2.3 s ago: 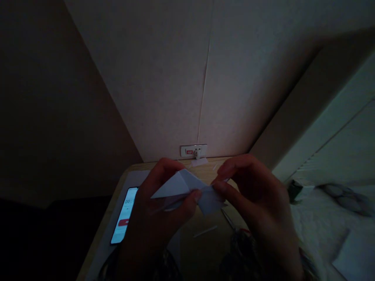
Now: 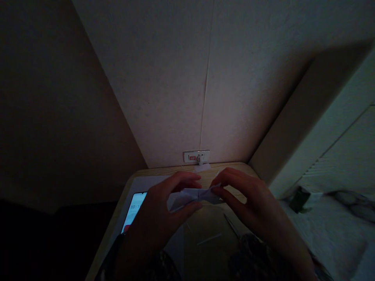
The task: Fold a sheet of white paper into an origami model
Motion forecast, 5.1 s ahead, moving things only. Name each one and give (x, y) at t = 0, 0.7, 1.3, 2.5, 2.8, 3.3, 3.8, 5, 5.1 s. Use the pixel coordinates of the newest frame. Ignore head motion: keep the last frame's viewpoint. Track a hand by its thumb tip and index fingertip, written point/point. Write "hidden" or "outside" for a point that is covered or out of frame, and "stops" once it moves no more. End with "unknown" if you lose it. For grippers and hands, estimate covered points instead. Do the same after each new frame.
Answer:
folded white origami paper: (196, 197) (199, 201) (196, 188) (200, 194) (199, 193) (201, 195) (201, 200) (202, 194) (202, 194)
left hand: (200, 198)/(200, 181) (200, 196)/(204, 188) (196, 186)/(196, 176) (206, 197)/(205, 186) (205, 196)/(204, 184) (211, 198)/(208, 185) (211, 197)/(204, 181) (210, 193)/(199, 176) (212, 195)/(200, 176)
right hand: (214, 186)/(213, 196) (209, 189)/(211, 199) (212, 189)/(219, 182) (217, 189)/(212, 197) (211, 194)/(206, 198) (210, 194)/(207, 201) (210, 193)/(209, 201) (208, 184)/(212, 188) (209, 184)/(211, 188)

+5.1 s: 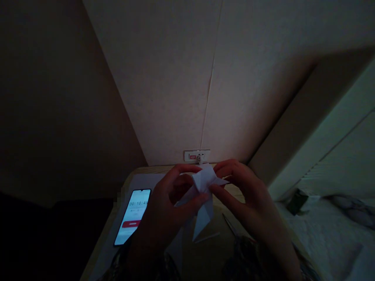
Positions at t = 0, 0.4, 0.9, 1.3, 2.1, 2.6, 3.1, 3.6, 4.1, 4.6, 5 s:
folded white origami paper: (204, 192) (203, 191) (202, 189) (202, 189) (201, 198) (202, 189) (202, 192) (206, 195) (207, 195) (207, 194) (213, 201)
left hand: (214, 193)/(203, 174) (211, 190)/(203, 174) (206, 187)/(201, 172) (211, 190)/(203, 173) (211, 188)/(204, 172) (211, 190)/(200, 166) (211, 189)/(201, 172) (215, 194)/(213, 179) (214, 194)/(210, 175) (209, 193)/(208, 190) (212, 202)/(211, 200)
right hand: (211, 183)/(213, 186) (209, 187)/(216, 188) (214, 179)/(218, 186) (215, 181)/(220, 188) (206, 186)/(212, 189) (214, 181)/(229, 195) (205, 189)/(214, 194) (209, 188)/(210, 190) (214, 183)/(213, 191) (215, 184)/(231, 197) (213, 182)/(222, 194)

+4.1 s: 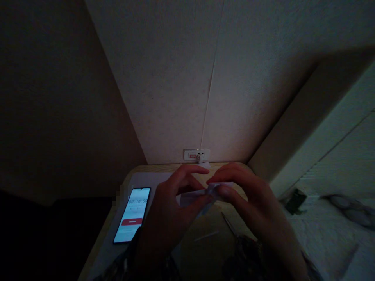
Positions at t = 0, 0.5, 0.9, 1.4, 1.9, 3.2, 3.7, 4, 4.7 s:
folded white origami paper: (206, 194) (207, 193) (212, 201) (210, 200) (186, 173) (188, 174) (195, 178) (196, 180) (197, 185)
left hand: (214, 194)/(210, 175) (209, 193)/(207, 190) (211, 201)/(210, 200) (210, 199)/(208, 197) (188, 169)/(183, 170) (193, 172)/(184, 167) (197, 173)/(192, 166) (200, 177)/(194, 168) (204, 183)/(195, 172)
right hand: (214, 183)/(212, 191) (214, 184)/(230, 197) (212, 182)/(221, 194) (210, 179)/(222, 193) (196, 213)/(204, 183) (216, 193)/(211, 190) (217, 186)/(212, 185) (217, 180)/(218, 187) (217, 183)/(218, 190)

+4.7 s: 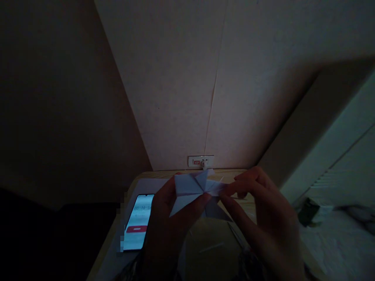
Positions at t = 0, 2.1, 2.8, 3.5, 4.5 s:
folded white origami paper: (203, 193) (199, 192) (201, 194) (207, 199) (211, 209)

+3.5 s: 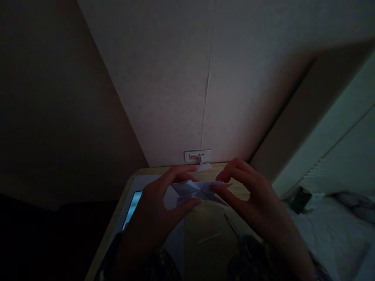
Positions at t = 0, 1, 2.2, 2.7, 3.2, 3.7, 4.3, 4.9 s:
folded white origami paper: (202, 191) (205, 201) (200, 194) (201, 201) (202, 203) (203, 204) (202, 200) (200, 199)
left hand: (195, 194)/(194, 169) (206, 201)/(205, 173) (206, 191)/(198, 167) (210, 197)/(204, 171) (220, 202)/(208, 172) (215, 205)/(207, 176) (214, 196)/(201, 171) (213, 194)/(200, 169)
right hand: (214, 181)/(219, 188) (210, 186)/(217, 195) (214, 186)/(215, 194) (216, 190)/(216, 203) (218, 192)/(215, 202) (217, 193)/(215, 207) (219, 181)/(225, 185) (217, 183)/(224, 189)

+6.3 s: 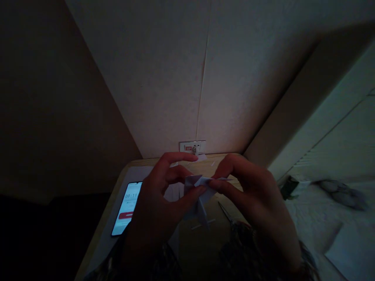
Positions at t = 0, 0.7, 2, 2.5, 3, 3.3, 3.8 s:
folded white origami paper: (199, 192) (199, 192) (202, 188) (200, 183) (201, 185) (200, 183) (203, 186)
left hand: (208, 184)/(196, 161) (207, 185)/(196, 163) (212, 200)/(207, 178) (203, 182)/(196, 165) (206, 186)/(197, 157) (207, 180)/(193, 154) (211, 188)/(198, 156)
right hand: (205, 175)/(218, 189) (212, 172)/(222, 197) (211, 169)/(223, 185) (212, 170)/(223, 184) (213, 167)/(223, 184) (212, 170)/(220, 184) (210, 173)/(222, 187)

